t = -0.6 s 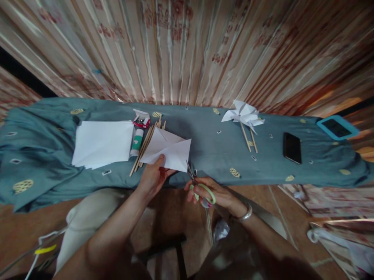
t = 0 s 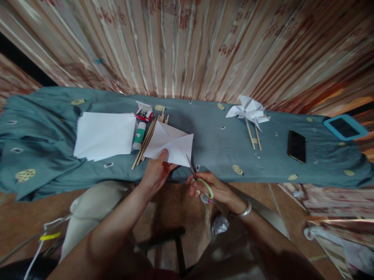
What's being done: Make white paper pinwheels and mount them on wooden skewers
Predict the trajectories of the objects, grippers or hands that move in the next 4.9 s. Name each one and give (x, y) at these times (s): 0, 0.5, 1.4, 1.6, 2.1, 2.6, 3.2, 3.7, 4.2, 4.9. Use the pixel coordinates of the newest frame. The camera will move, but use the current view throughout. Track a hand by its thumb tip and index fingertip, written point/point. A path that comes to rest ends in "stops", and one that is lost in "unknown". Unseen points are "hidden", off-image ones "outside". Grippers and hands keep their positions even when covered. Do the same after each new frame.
white paper square with diagonal cuts: (171, 145) (169, 144) (169, 143) (169, 143) (173, 147) (173, 150) stops
left hand: (168, 150)/(167, 140) (166, 150)/(165, 140) (165, 150)/(163, 140) (166, 151)/(164, 140) (169, 154)/(171, 146) (170, 154)/(171, 148) (172, 156)/(175, 151) stops
right hand: (191, 183)/(188, 187) (189, 183)/(189, 188) (187, 184)/(188, 187) (187, 183)/(188, 186) (187, 181)/(188, 185) (185, 183)/(187, 185) (183, 181)/(188, 184) stops

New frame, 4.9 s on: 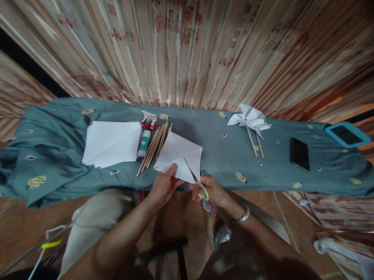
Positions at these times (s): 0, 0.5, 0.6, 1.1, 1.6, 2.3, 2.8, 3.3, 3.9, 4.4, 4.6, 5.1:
white paper square with diagonal cuts: (179, 157) (179, 154) (179, 154) (182, 158) (182, 160) (185, 154) (189, 153) stops
green-handled scissors: (198, 183) (201, 187) (203, 189) (226, 160) (223, 149) stops
green and white glue stick: (144, 143) (144, 143) (144, 143) (144, 143) (144, 143) (144, 143) (144, 143) (144, 144) (144, 146) (178, 172) (188, 172) (215, 149)
white glue stick cap: (146, 134) (146, 134) (146, 134) (146, 134) (146, 134) (146, 134) (146, 134) hidden hidden (166, 171) (176, 177) (176, 167)
left hand: (177, 165)/(178, 159) (175, 162)/(176, 155) (176, 161)/(177, 153) (180, 165)/(181, 162) (198, 200)/(200, 207) (172, 186)/(178, 192) (151, 172)/(155, 166) (133, 161)/(137, 153) (129, 153)/(122, 144) (168, 179)/(170, 165) (179, 181)/(181, 173) (181, 167)/(183, 164)
right hand: (186, 189)/(190, 193) (193, 195)/(194, 196) (198, 197)/(198, 198) (219, 162)/(228, 152) (203, 155)/(204, 146) (182, 155)/(184, 142) (140, 149)/(146, 140) unknown

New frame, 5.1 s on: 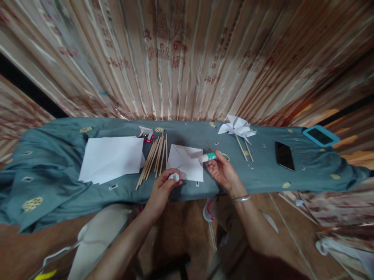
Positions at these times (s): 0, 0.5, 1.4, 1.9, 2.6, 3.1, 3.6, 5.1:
green and white glue stick: (209, 157) (201, 152) (192, 155) (189, 156) (185, 157) (189, 153) stops
left hand: (179, 176)/(181, 173) (187, 167)/(185, 157) (187, 168)/(185, 159) (188, 169)/(185, 159) (187, 169)/(185, 160) (188, 168)/(184, 160) stops
right hand: (214, 149)/(214, 156) (202, 147)/(202, 151) (188, 157)/(190, 152) (189, 155)/(189, 147) (187, 156)/(182, 150) (184, 157)/(188, 152) (184, 159)/(188, 158) (187, 158)/(191, 158)

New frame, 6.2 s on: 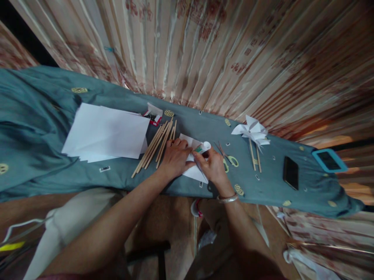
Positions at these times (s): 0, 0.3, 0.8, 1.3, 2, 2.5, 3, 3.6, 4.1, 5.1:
green and white glue stick: (201, 149) (232, 142) (204, 144) (199, 148) (187, 151) (179, 148) (149, 137) (148, 143) stops
white glue stick cap: hidden hidden (183, 145) (184, 145) (177, 143) (173, 131) (154, 134) stops
left hand: (196, 163)/(192, 151) (196, 160)/(194, 146) (181, 137)/(190, 136) (180, 141)/(188, 134) (183, 147)/(181, 135) (180, 139)/(179, 145) (155, 138)/(147, 139) (182, 170)/(186, 160) (187, 181)/(189, 180) (184, 183)/(194, 177)
right hand: (195, 152)/(198, 152) (225, 141)/(225, 144) (209, 143)/(205, 142) (200, 150)/(199, 144) (193, 149)/(185, 150) (182, 151)/(173, 152) (206, 154)/(203, 148) (208, 176)/(203, 164) (207, 185)/(199, 169) (195, 174)/(193, 175)

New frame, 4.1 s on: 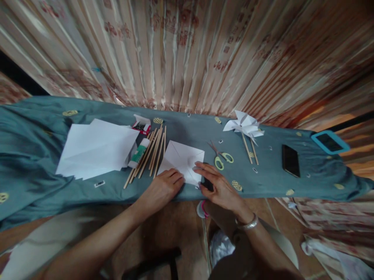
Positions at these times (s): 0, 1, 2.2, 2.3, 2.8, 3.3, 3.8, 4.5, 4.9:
white paper square with diagonal cuts: (182, 163) (173, 161) stops
right hand: (202, 185)/(192, 171) (188, 177)/(187, 178) (188, 176)/(188, 177) (188, 176)/(188, 177) (188, 175)/(186, 175) (188, 174)/(185, 174) (187, 175)/(182, 172) (186, 177)/(180, 170) (185, 177)/(178, 168)

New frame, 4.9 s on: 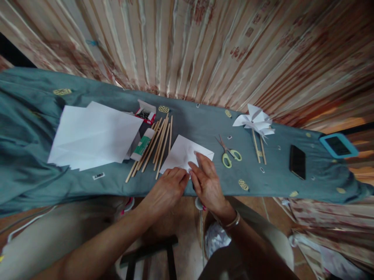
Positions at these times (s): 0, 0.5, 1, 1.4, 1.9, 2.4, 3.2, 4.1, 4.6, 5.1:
white paper square with diagonal cuts: (186, 157) (188, 160) (193, 164) (196, 174) (190, 180) (200, 165) (198, 163) (198, 159) stops
left hand: (185, 182)/(187, 179) (184, 181)/(187, 179) (179, 178)/(188, 173) (173, 168)/(183, 165) (172, 175)/(179, 175) (180, 157)/(192, 152) (191, 188)/(191, 184) (191, 181)/(195, 174) (189, 182)/(192, 182) (188, 181)/(191, 180)
right hand: (192, 174)/(185, 163) (201, 165)/(193, 156) (214, 163)/(211, 153) (220, 183)/(219, 188) (210, 178)/(210, 165) (222, 179)/(218, 166) (213, 184)/(204, 175) (202, 177)/(202, 169) (202, 175)/(200, 170) (203, 179)/(195, 169)

